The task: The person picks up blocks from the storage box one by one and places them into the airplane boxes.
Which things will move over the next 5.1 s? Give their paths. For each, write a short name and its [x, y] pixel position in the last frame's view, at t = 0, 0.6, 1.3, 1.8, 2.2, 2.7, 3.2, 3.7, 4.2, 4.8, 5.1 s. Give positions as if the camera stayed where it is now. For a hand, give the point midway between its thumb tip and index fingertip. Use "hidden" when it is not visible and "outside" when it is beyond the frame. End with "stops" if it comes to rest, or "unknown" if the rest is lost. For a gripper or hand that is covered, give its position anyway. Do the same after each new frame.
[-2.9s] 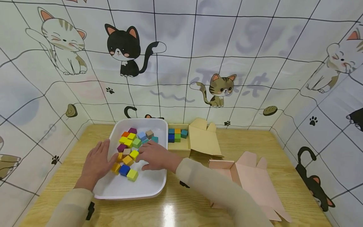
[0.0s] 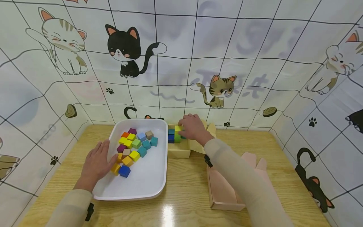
lime yellow block: [178, 129] [183, 136] [183, 137] [183, 137] [183, 137] [184, 138] [185, 139] stops
right hand: [181, 131] [187, 137] [190, 136] [190, 136] [190, 136] [190, 140] [188, 137] [156, 147] [133, 171] [129, 174] [130, 173]

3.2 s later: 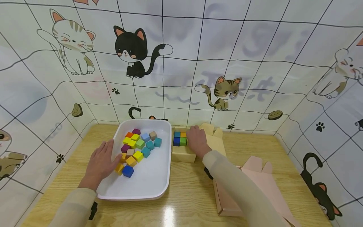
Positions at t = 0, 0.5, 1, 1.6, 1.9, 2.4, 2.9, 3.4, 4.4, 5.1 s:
dark blue block: [128, 172] [128, 172] [128, 172] [128, 172] [130, 173] [130, 175] [133, 173] [143, 161] [178, 136] [176, 145]
right hand: [192, 138] [160, 147] [137, 171] [133, 173] [134, 173] [131, 176] [135, 174] [145, 162] [181, 138] [178, 146]

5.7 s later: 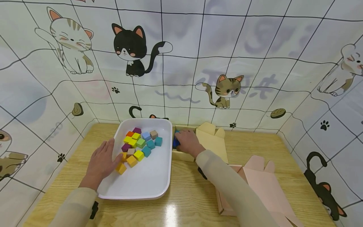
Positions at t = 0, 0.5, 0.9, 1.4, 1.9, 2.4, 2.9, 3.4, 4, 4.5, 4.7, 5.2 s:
teal block: [146, 151] [146, 151] [146, 151] [146, 151] [145, 153] [147, 155] [149, 151] [168, 130] [184, 140] [182, 145] stops
right hand: [179, 143] [179, 142] [171, 136] [149, 152] [146, 154] [149, 154] [152, 152] [170, 131] [189, 144] [187, 148] stops

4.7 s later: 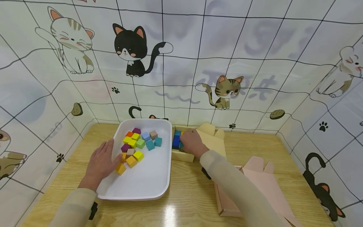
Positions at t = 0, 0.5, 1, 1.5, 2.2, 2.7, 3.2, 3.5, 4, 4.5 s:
bright yellow block: [138, 156] [138, 156] [138, 156] [138, 156] [138, 156] [138, 156] [138, 156] [138, 156] [139, 164] [136, 166]
white plastic storage tray: [138, 160] [138, 160] [138, 160] [138, 160] [138, 160] [137, 164] [136, 168] stops
right hand: [186, 149] [186, 148] [186, 147] [186, 146] [182, 138] [164, 149] [150, 165] [144, 166] [142, 165] [139, 167]

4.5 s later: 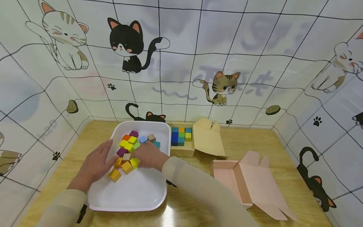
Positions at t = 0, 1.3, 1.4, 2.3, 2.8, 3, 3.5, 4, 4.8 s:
bright yellow block: [134, 163] [159, 134] [166, 131] [187, 137] [187, 141] stops
right hand: [137, 164] [162, 135] [168, 132] [191, 137] [194, 142] [193, 143] [193, 142] [182, 135] [149, 149]

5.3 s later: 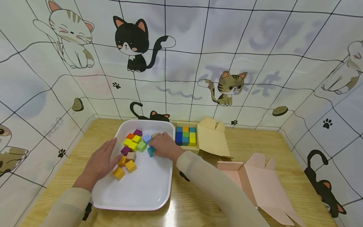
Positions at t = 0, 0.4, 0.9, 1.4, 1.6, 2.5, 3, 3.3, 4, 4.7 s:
teal block: [151, 151] [151, 151] [159, 136] [181, 128] [184, 134] [178, 141] [177, 142] stops
right hand: [153, 151] [153, 151] [162, 137] [184, 130] [187, 135] [182, 145] [182, 145] [181, 142] [164, 145] [163, 146]

